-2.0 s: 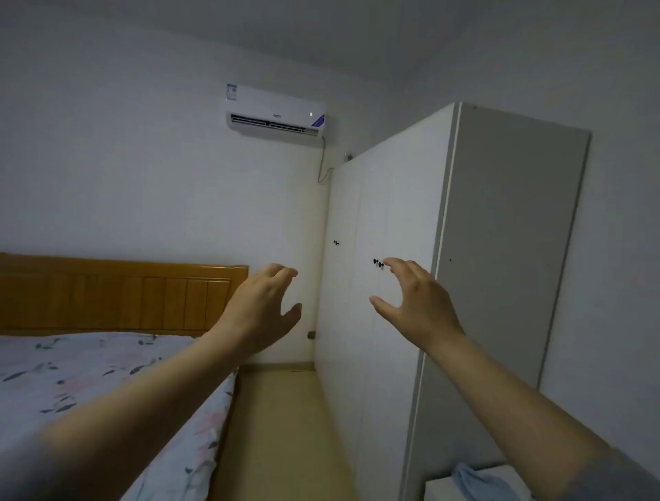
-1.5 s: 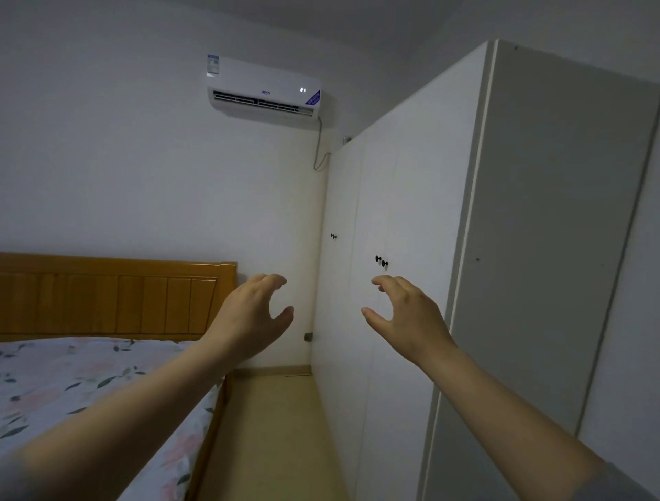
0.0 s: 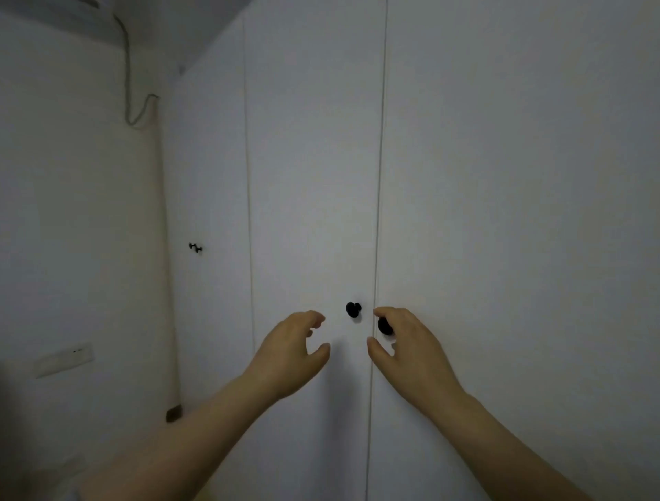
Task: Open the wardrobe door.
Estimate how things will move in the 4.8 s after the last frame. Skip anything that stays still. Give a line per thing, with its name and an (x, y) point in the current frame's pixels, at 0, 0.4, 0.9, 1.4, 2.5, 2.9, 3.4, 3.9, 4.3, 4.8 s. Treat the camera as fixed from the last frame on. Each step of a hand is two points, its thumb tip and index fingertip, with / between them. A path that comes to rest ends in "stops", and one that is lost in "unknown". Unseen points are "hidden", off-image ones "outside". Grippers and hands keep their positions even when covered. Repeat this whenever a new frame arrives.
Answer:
white wardrobe door with black knob: (510, 279) (513, 300) (519, 336) (508, 357) (463, 411) (466, 438) (451, 482) outside hidden hidden
left hand: (331, 339)/(325, 310) (317, 342)/(324, 319) (295, 364)/(304, 342) (287, 361)/(299, 344) (313, 455)/(318, 442) (296, 489)/(291, 469) outside/(310, 494) outside outside outside
right hand: (369, 335)/(374, 305) (361, 335)/(370, 309) (342, 343)/(349, 325) (334, 334)/(346, 326) (302, 327)/(332, 312) (316, 331)/(345, 264) (274, 379)/(313, 294) unknown

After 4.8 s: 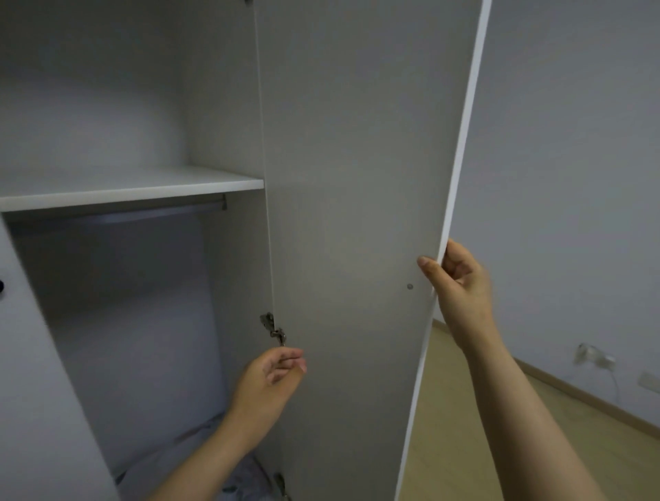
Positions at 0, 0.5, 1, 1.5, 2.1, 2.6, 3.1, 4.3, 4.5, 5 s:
white wardrobe door with black knob: (353, 263) (335, 269) stops
white wardrobe door with black knob: (36, 403) (36, 403) (36, 403) outside outside outside outside hidden hidden hidden
left hand: (303, 364)/(305, 352) (229, 398)/(231, 388) (57, 368)/(58, 350) outside outside outside outside unknown
right hand: (422, 259)/(418, 239) (333, 333)/(342, 304) (157, 331)/(157, 307) (120, 305)/(116, 286) (68, 336)/(58, 325) outside outside unknown

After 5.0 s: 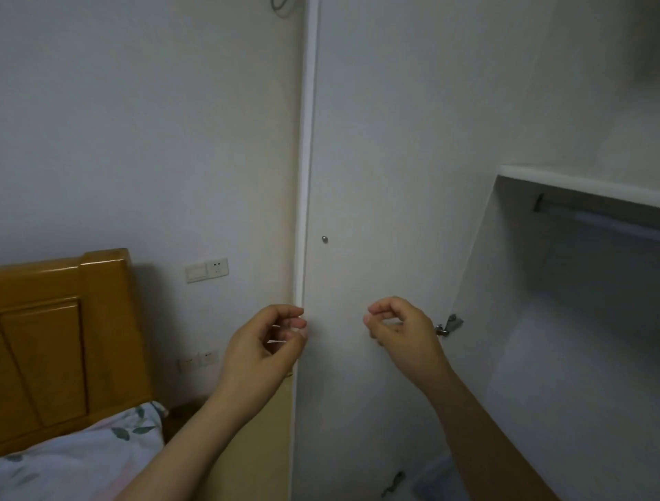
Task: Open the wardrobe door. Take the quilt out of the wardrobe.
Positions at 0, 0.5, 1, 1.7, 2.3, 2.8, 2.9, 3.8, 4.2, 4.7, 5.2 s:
floral pillow-like quilt: (441, 481) (441, 481) (441, 481) (441, 481) (441, 481) outside outside outside outside (610, 475) outside
left hand: (301, 330)/(306, 313) (515, 417)/(520, 401) outside/(603, 497) outside outside outside outside outside (576, 492)/(555, 497) (610, 421)/(592, 429) outside/(636, 391)
right hand: (366, 316)/(369, 314) (618, 458)/(619, 455) outside outside outside outside outside outside outside outside outside

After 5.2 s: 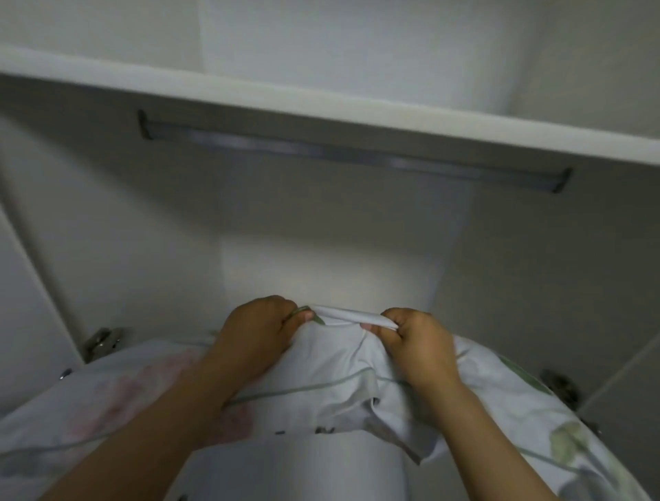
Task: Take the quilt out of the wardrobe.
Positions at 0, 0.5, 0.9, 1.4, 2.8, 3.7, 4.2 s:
white wardrobe door with black knob: (26, 331) (26, 331) (26, 331) (26, 331) outside outside (0, 206)
floral pillow-like quilt: (330, 393) outside outside hidden hidden hidden hidden
left hand: (310, 306)/(292, 325) (414, 497)/(336, 463) outside unknown
right hand: (363, 318)/(382, 337) (506, 439)/(518, 440) outside unknown

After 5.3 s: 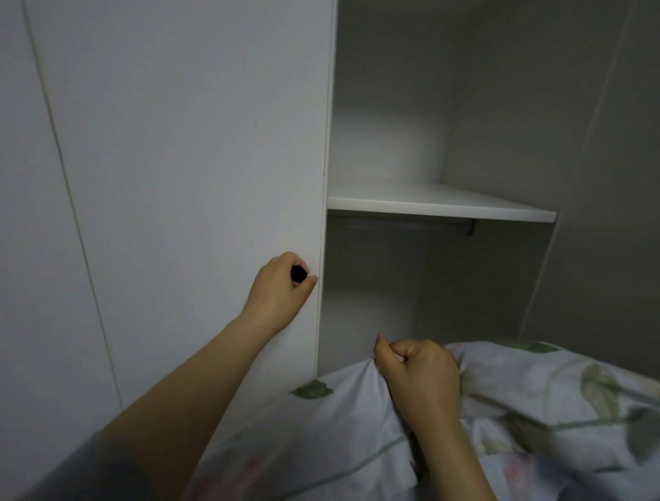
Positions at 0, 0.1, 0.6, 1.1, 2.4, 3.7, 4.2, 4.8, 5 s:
white wardrobe door with black knob: (608, 238) (608, 238) (608, 238) (608, 238) (608, 238) outside (652, 317) (499, 261) (488, 247)
floral pillow-like quilt: (397, 434) (400, 427) (394, 406) (387, 425) outside outside outside outside (323, 486)
left hand: (313, 274)/(306, 272) (315, 270)/(309, 267) (314, 261)/(312, 259) (310, 299)/(300, 282) (512, 471)/(459, 490) outside (430, 487)/outside (318, 411)/(308, 451) (305, 379)/(292, 418)
right hand: (378, 338)/(414, 378) (382, 334)/(416, 375) (380, 324)/(410, 361) (380, 326)/(405, 366) outside outside (573, 471)/outside (380, 355)/(435, 344) (352, 328)/(401, 319)

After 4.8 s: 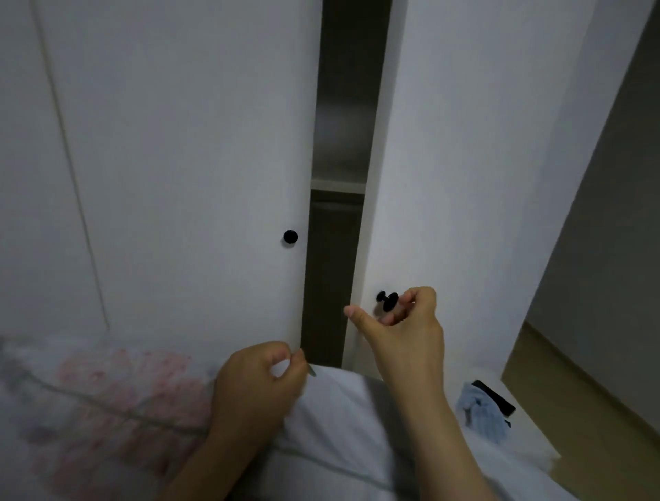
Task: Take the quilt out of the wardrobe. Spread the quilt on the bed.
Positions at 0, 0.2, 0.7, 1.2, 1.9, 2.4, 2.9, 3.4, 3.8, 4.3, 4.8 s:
white wardrobe door with black knob: (449, 232) (442, 222) (417, 216) (406, 213) (380, 225) (380, 225) hidden hidden hidden hidden hidden
floral pillow-like quilt: (315, 439) (302, 406) (292, 360) (290, 349) (267, 377) outside outside hidden hidden hidden hidden
left hand: (299, 350)/(290, 379) (289, 327)/(277, 356) (276, 301)/(261, 326) (276, 300)/(254, 320) (237, 324)/(214, 351) (3, 492)/outside unknown
right hand: (350, 304)/(394, 296) (328, 286)/(370, 280) (322, 272)/(343, 263) (315, 262)/(336, 250) (285, 300)/(290, 317) (127, 422)/(150, 428) outside unknown

